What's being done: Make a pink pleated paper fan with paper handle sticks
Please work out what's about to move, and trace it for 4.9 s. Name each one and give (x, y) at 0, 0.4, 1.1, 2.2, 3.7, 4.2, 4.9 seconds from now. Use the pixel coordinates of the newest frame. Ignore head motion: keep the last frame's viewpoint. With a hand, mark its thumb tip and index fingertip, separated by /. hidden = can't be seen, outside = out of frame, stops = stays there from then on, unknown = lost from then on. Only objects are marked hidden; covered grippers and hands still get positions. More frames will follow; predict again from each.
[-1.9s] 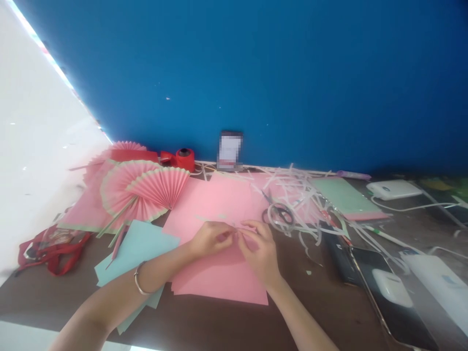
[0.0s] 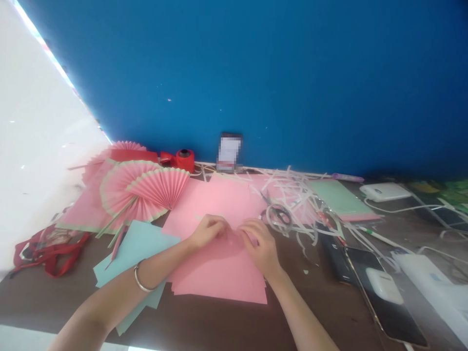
left hand: (223, 226)/(228, 234) (223, 225)/(227, 221) (225, 225)/(226, 223) stops
right hand: (243, 230)/(238, 232) (235, 229)/(237, 234) (234, 229)/(241, 232) (233, 228)/(239, 230) (231, 231)/(238, 233) (236, 231)/(245, 232) (244, 227)/(242, 228)

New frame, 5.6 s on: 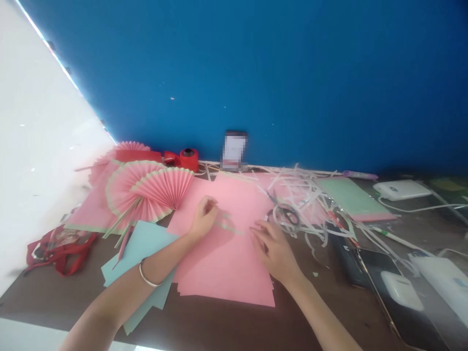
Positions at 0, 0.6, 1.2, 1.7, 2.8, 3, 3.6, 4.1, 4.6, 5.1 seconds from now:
pink paper sheet with green borders: (235, 203) (235, 204) (233, 210) (233, 210) (234, 207) (234, 209) (233, 210) stops
short green paper strip: (240, 233) (240, 232) (252, 238) (252, 236) (253, 228) (254, 234) (252, 238) (252, 240) (252, 243) (251, 247)
left hand: (214, 207)/(216, 206) (225, 218)/(225, 211) (237, 236)/(234, 218) (237, 233)/(236, 215) (236, 225)/(233, 214) (238, 230)/(234, 211) (236, 231)/(236, 228) (231, 214)/(228, 217) (233, 215)/(229, 216) (233, 225)/(238, 224)
right hand: (253, 237)/(247, 231) (252, 237)/(247, 235) (265, 232)/(255, 225) (261, 233)/(258, 231) (261, 229)/(261, 227) (261, 232)/(261, 236) (261, 237)/(263, 243) (261, 238)/(264, 244) (261, 241)/(263, 248) (281, 223)/(281, 222)

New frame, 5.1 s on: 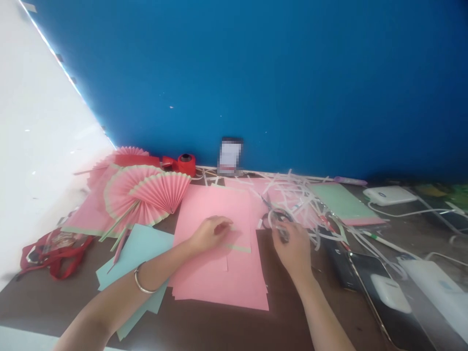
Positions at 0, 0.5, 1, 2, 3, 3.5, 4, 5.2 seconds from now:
thin roll of white double-sided tape: (280, 220) (285, 218) (247, 236) (273, 233) (254, 238) stops
short green paper strip: (229, 224) hidden hidden hidden (241, 232) stops
left hand: (229, 228)/(234, 227) (228, 229)/(230, 227) (231, 234)/(239, 225) (225, 230)/(227, 224) (236, 233)/(235, 227) (237, 236)/(237, 231) (238, 239)/(240, 236) (233, 240)/(236, 236)
right hand: (275, 227)/(276, 225) (285, 226)/(286, 225) (254, 247)/(251, 242) (283, 234)/(281, 229) (257, 242)/(248, 235) (253, 239)/(250, 238) (251, 239)/(248, 238) (249, 242)/(244, 235)

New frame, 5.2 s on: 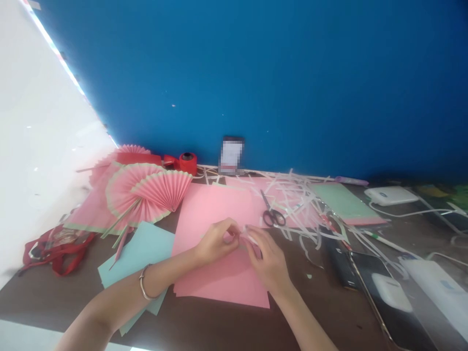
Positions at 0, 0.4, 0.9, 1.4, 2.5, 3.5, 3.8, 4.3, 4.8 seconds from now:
thin roll of white double-sided tape: (252, 237) (252, 236) (253, 236) (252, 235) (271, 231) (272, 221) stops
short green paper strip: (241, 233) (241, 231) (243, 233) (243, 232) (233, 223) (239, 225) (244, 232) stops
left hand: (234, 238)/(237, 234) (239, 235)/(243, 229) (239, 235)/(244, 239) (239, 237)/(246, 238) (237, 220)/(235, 226) (237, 224)/(237, 227) (243, 233)/(243, 238) (243, 235)/(246, 240) (241, 237)/(247, 241)
right hand: (250, 240)/(246, 233) (250, 241)/(245, 236) (252, 239)/(246, 232) (251, 240)/(244, 233) (273, 239)/(270, 238) (260, 229)/(261, 223) (249, 234)/(249, 240) (246, 237)/(245, 235) (247, 238)/(245, 238)

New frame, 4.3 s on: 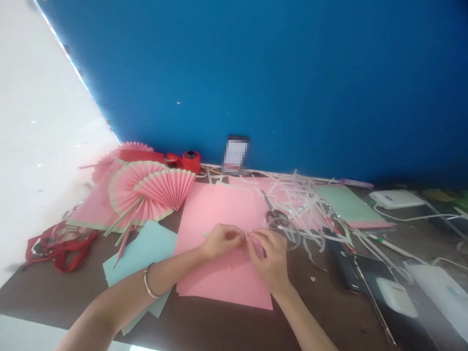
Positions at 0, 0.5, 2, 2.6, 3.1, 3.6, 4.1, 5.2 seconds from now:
pink paper sheet with green borders: (232, 216) (232, 216) (232, 216) (232, 216) (232, 216) (232, 216) (232, 216) (226, 229)
short green paper strip: (250, 250) (250, 250) (250, 250) (250, 250) (250, 250) (250, 250) (250, 250) (243, 269)
short green paper strip: (246, 234) (246, 235) (249, 237) (247, 234) (247, 238) (252, 241) (269, 228) (269, 229)
small white tape backing piece: hidden hidden hidden hidden hidden (248, 244) (242, 331) (242, 331)
left hand: (247, 237)/(250, 242) (246, 239)/(251, 242) (243, 238)/(248, 242) (239, 232)/(241, 240) (241, 233)/(241, 243) (249, 244)/(249, 248) (236, 263)/(258, 262) (223, 199)/(213, 195)
right hand: (250, 238)/(249, 236) (251, 239)/(249, 240) (260, 236)/(257, 236) (261, 242)/(252, 236) (257, 244)/(250, 243) (260, 240)/(256, 241) (276, 233)/(274, 231) (274, 236)/(272, 236)

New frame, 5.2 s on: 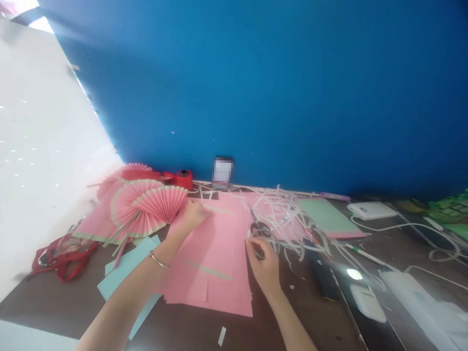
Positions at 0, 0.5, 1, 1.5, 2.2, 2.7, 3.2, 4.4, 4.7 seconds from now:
pink paper sheet with green borders: (214, 240) (213, 254) (212, 255) (212, 255) (209, 260) (211, 271) (210, 274) stops
short green paper strip: (227, 278) (226, 300) (224, 303) (225, 303) (221, 307) (233, 322) (230, 329) stops
short green paper strip: (247, 237) (247, 228) (238, 223) (238, 223) (231, 225) (231, 229) (230, 232) stops
left hand: (212, 212)/(204, 209) (204, 211)/(207, 211) (205, 212)/(207, 214) (204, 212)/(207, 213) (213, 219)/(218, 208) (224, 229)/(228, 235) stops
right hand: (250, 244)/(249, 244) (250, 230)/(249, 231) (238, 222)/(238, 221) (238, 222)/(239, 221) (232, 224)/(234, 226) (232, 229)/(235, 231) (230, 232)/(232, 233) stops

